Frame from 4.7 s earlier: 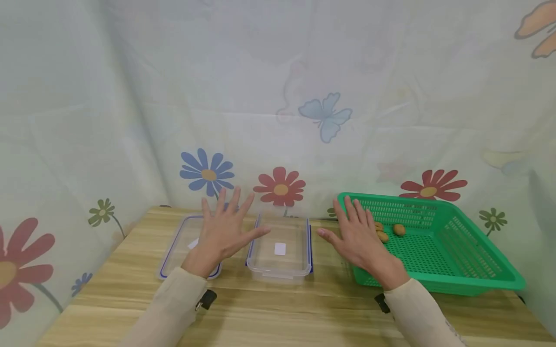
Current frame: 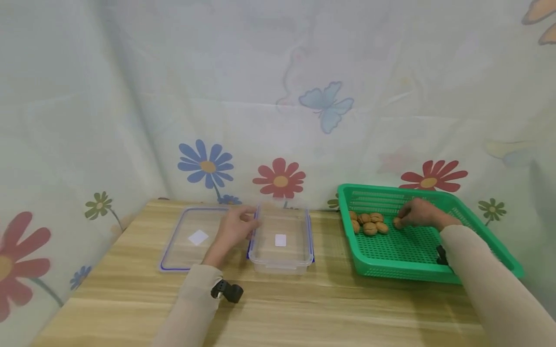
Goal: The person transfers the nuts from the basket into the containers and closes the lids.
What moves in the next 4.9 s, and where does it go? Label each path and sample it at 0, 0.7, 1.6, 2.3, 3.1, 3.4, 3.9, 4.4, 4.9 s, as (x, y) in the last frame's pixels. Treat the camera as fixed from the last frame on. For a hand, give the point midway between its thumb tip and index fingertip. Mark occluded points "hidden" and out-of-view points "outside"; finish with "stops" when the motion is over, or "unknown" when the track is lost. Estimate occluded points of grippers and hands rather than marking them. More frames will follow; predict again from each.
brown walnut: (398, 223) (378, 192) (346, 182) (307, 201) (275, 228) (270, 241) (267, 250) (264, 257) (263, 256)
right hand: (388, 219) (371, 193) (340, 184) (304, 203) (269, 229) (264, 240) (262, 249) stops

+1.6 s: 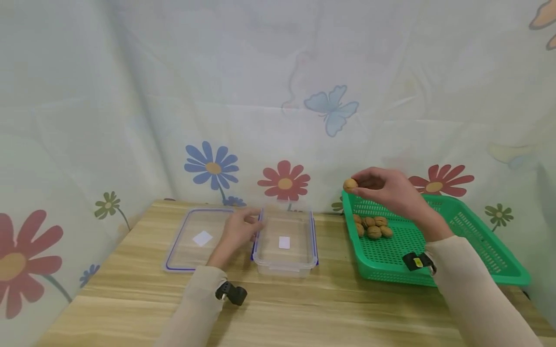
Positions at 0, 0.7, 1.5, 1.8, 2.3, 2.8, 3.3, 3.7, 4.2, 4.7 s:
brown walnut: (350, 185) (312, 203) (279, 230) (274, 242) (271, 251) (268, 258) stops
right hand: (345, 187) (308, 205) (274, 230) (268, 241) (266, 250) (266, 253) (268, 251) (273, 238) (303, 208) (340, 177)

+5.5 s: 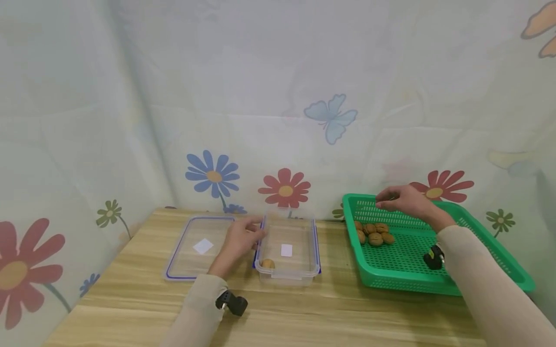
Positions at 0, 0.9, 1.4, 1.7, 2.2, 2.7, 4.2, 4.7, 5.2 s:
brown walnut: (388, 238) (388, 238) (389, 239) (387, 235) (373, 212) (352, 200) (293, 237) (283, 260) (281, 265)
right hand: (368, 202) (377, 229) (379, 235) (378, 231) (364, 211) (344, 199) (287, 234) (275, 257) (276, 263)

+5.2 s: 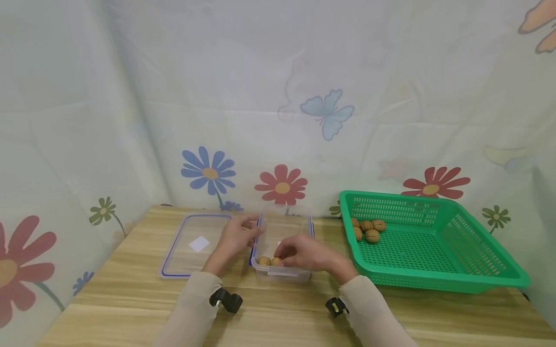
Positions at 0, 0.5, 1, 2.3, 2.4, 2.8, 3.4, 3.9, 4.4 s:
right hand: (273, 260) (273, 262) (274, 259) (329, 192) (335, 188) (354, 191) (364, 207) (368, 217) (372, 222)

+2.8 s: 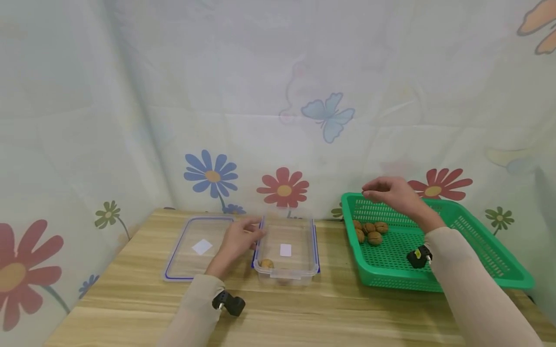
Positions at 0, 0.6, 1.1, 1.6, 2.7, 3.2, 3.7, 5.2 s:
brown walnut: (381, 227) (381, 227) (381, 227) (382, 228) (379, 219) (363, 203) (344, 196) (300, 243)
right hand: (356, 192) (366, 208) (370, 218) (374, 224) (369, 216) (356, 201) (338, 196) (295, 240)

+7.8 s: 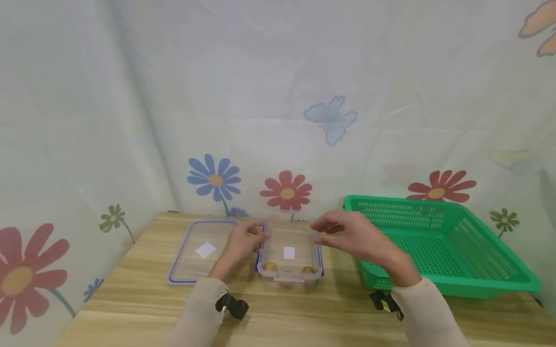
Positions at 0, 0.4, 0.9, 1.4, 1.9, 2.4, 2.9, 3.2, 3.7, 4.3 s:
brown walnut: (378, 241) (378, 241) (378, 241) (378, 241) (378, 241) (376, 243) (376, 238) (374, 225) (368, 205) (343, 205)
right hand: (308, 235) (332, 204) (355, 197) (362, 215) (368, 232) (368, 238) (367, 234) (366, 221) (360, 202) (339, 204)

